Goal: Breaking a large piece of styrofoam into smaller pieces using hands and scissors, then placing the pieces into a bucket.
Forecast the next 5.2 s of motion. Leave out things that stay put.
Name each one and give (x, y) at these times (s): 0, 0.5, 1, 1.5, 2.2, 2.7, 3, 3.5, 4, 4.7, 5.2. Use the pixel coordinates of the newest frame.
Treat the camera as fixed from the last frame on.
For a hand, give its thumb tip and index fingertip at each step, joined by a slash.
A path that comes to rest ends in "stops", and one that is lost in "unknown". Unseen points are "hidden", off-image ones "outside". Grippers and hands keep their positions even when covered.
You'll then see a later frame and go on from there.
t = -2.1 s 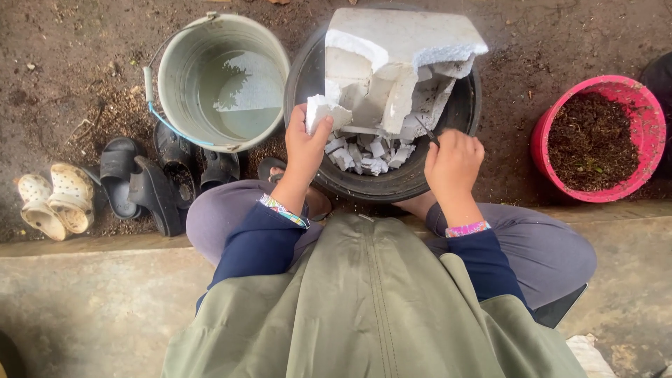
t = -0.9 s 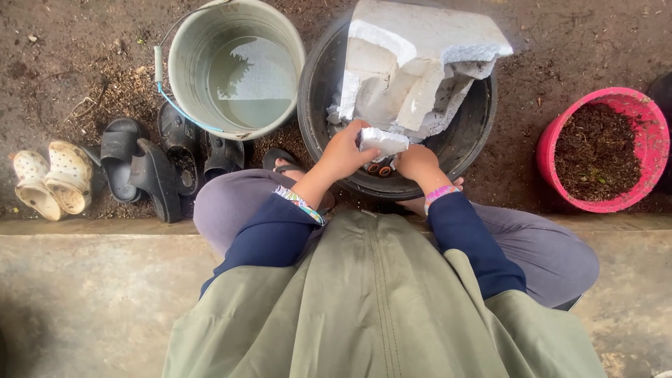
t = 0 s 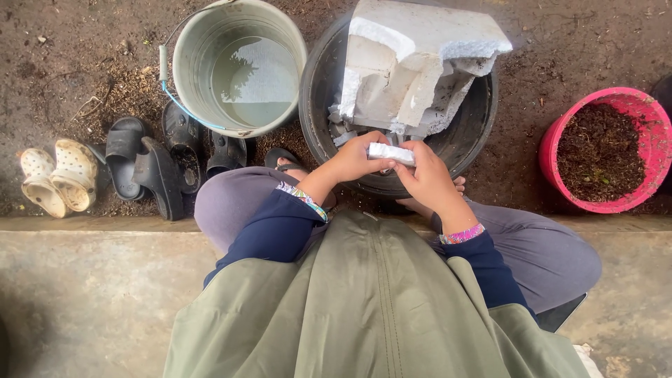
scissors with black and orange handles: hidden hidden (389, 163) (389, 163) (389, 163) (389, 163) (389, 163) (389, 163) (374, 161) (383, 159) hidden
small white styrofoam chunk: (391, 153) (387, 153) (374, 147) (395, 151) (386, 158) (380, 163) (377, 152) (371, 159) hidden hidden hidden
small white styrofoam fragment: hidden hidden hidden hidden hidden (405, 165) (421, 157) (410, 152) hidden hidden hidden
left hand: (393, 166)/(388, 149) (397, 162)/(384, 149) (388, 144)/(376, 139) (393, 157)/(394, 151) (388, 149)/(384, 159) (386, 134)/(389, 157) (379, 128)/(383, 145) (368, 143)/(361, 133) (367, 136)/(359, 127) (363, 106)/(361, 98) (361, 64)/(340, 42)
right hand: (395, 166)/(403, 145) (391, 168)/(405, 157) (415, 162)/(429, 156) (398, 141)/(404, 148) (397, 148)/(389, 167) (410, 137)/(406, 161) (428, 141)/(419, 143) (405, 152)/(406, 145) (381, 169)/(379, 162) (385, 177)/(388, 169) (427, 161)/(450, 168)

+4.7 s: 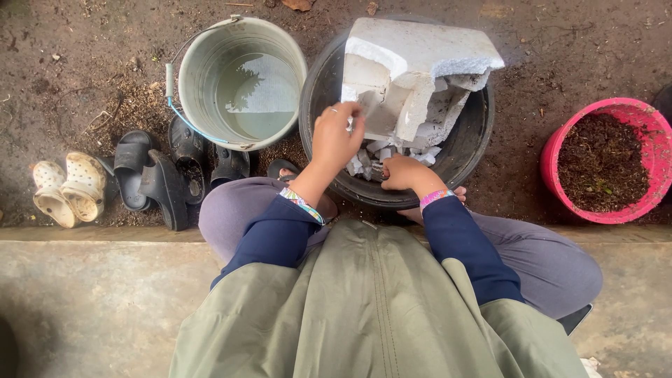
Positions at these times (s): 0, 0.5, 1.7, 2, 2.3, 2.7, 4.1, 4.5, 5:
large white styrofoam block: (415, 78) (415, 77) (425, 82) (416, 104) (409, 101) (413, 89) (414, 99) (416, 94) (404, 78)
scissors with black and orange handles: (382, 170) hidden (516, 116) (509, 148) (510, 144) (530, 125) (496, 126) (499, 143) (522, 147)
flat white styrofoam piece: hidden hidden hidden hidden hidden hidden (359, 97) (348, 112) hidden
left hand: (362, 119)/(359, 112) (358, 79)/(339, 59) (331, 52)/(345, 48) (314, 73)/(334, 79) (309, 68)/(327, 72) (339, 96)/(329, 51) (368, 111)/(359, 84) (426, 178)/(429, 130) (389, 107)/(395, 75)
right hand: (385, 187)/(389, 179) (425, 172)/(448, 179) (540, 116)/(522, 102) (537, 146)/(515, 128) (537, 136)/(509, 121) (568, 123)/(528, 118) (520, 118)/(496, 115) (519, 132)/(500, 127) (537, 138)/(521, 133)

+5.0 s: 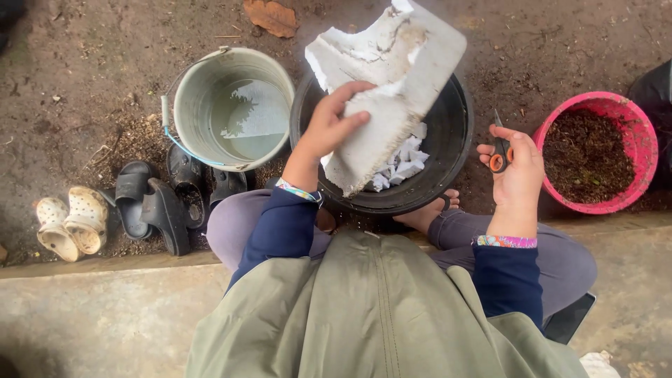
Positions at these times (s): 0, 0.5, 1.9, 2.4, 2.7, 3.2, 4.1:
large white styrofoam block: (383, 89) (368, 97) (405, 98) (424, 105) (410, 106) (384, 105) (370, 91)
scissors with black and orange handles: (500, 145) (496, 124) (506, 106) (517, 92) (487, 42) (488, 72) (489, 123)
left hand: (371, 117)/(375, 87) (274, 82)/(303, 66) (366, 136)/(348, 96) (399, 179)/(379, 140) (391, 175)/(396, 171) (384, 183)/(383, 164) (340, 145)/(306, 89)
right hand: (515, 135)/(500, 132) (498, 131)/(486, 125) (515, 121)/(498, 116) (531, 120)/(525, 103) (498, 51)/(480, 57) (438, 24)/(448, 48) (483, 128)/(477, 127)

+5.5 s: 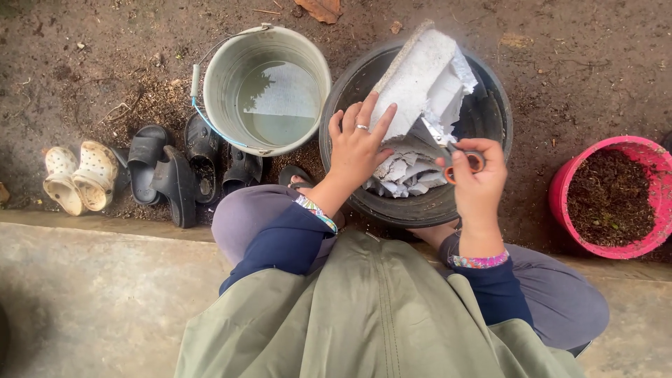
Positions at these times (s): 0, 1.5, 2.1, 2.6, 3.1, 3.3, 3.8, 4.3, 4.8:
large white styrofoam block: (420, 100) (453, 74) (456, 108) (443, 112) (434, 102) (435, 102) (432, 94) (431, 107) (433, 105)
scissors with black and orange handles: (453, 154) (517, 156) (557, 165) (516, 144) (504, 124) (505, 123) (477, 170) (449, 180) (433, 182)
left hand: (384, 153)/(393, 106) (366, 117)/(333, 77) (403, 165)/(377, 158) (399, 164)/(383, 173) (407, 184)/(358, 136) (411, 213)/(410, 149) (392, 174)/(394, 131) (395, 193)/(401, 150) (391, 200)/(397, 156)
right hand: (456, 152)/(461, 144) (511, 161)/(504, 169) (507, 163)/(529, 180) (478, 152)/(496, 161) (466, 129)/(486, 141) (468, 130)/(484, 140) (477, 179)/(471, 173) (443, 178)/(439, 177) (430, 180)/(431, 182)

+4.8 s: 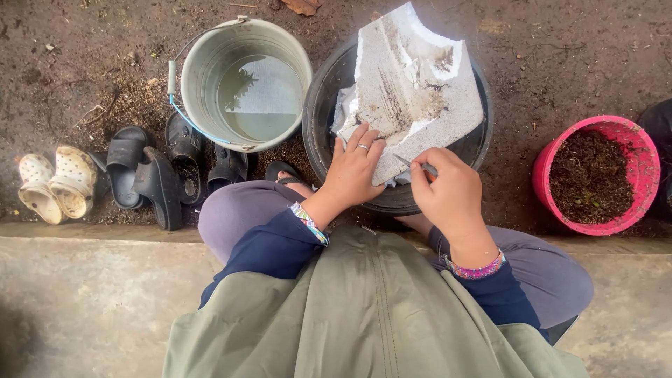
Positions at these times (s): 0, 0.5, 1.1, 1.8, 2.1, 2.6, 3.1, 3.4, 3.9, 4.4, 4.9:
scissors with black and orange handles: (418, 166) (379, 184) (408, 161) (400, 153) (409, 137) (415, 189) (412, 189) (386, 193) (421, 157) (438, 138) (409, 193)
right hand: (415, 163)/(416, 166) (389, 173)/(391, 180) (402, 161)/(407, 159) (396, 150)/(410, 156) (397, 141)/(417, 153) (415, 192)/(429, 201) (405, 185)/(421, 193) (388, 180)/(398, 199) (409, 159)/(427, 171) (415, 147)/(441, 158) (407, 202)/(416, 191)

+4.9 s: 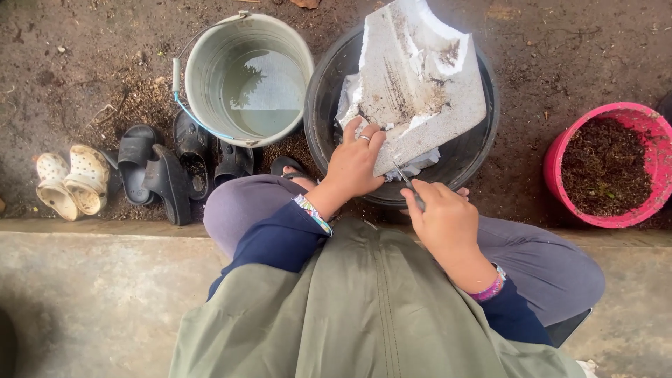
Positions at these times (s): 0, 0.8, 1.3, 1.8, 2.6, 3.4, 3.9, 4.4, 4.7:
large white styrofoam block: (420, 82) (428, 94) (422, 95) (422, 89) (425, 83) (422, 89) stops
scissors with black and orange handles: (410, 186) (428, 175) (418, 161) (402, 152) (394, 141) (416, 88) (394, 142) (387, 159) (405, 148)
left hand: (377, 179)/(380, 139) (381, 157)/(371, 109) (387, 140)/(367, 102) (381, 137)/(361, 109) (381, 148)/(364, 118) (379, 151)/(365, 118) (375, 149)/(358, 117) (376, 147)/(356, 112) (389, 152)/(364, 113)
right hand: (407, 195)/(416, 184) (423, 175)/(427, 169) (414, 160)/(418, 158) (398, 150)/(404, 149) (388, 135)/(400, 144) (394, 92)/(432, 99) (379, 136)/(393, 132) (375, 153)/(385, 135) (388, 145)/(399, 134)

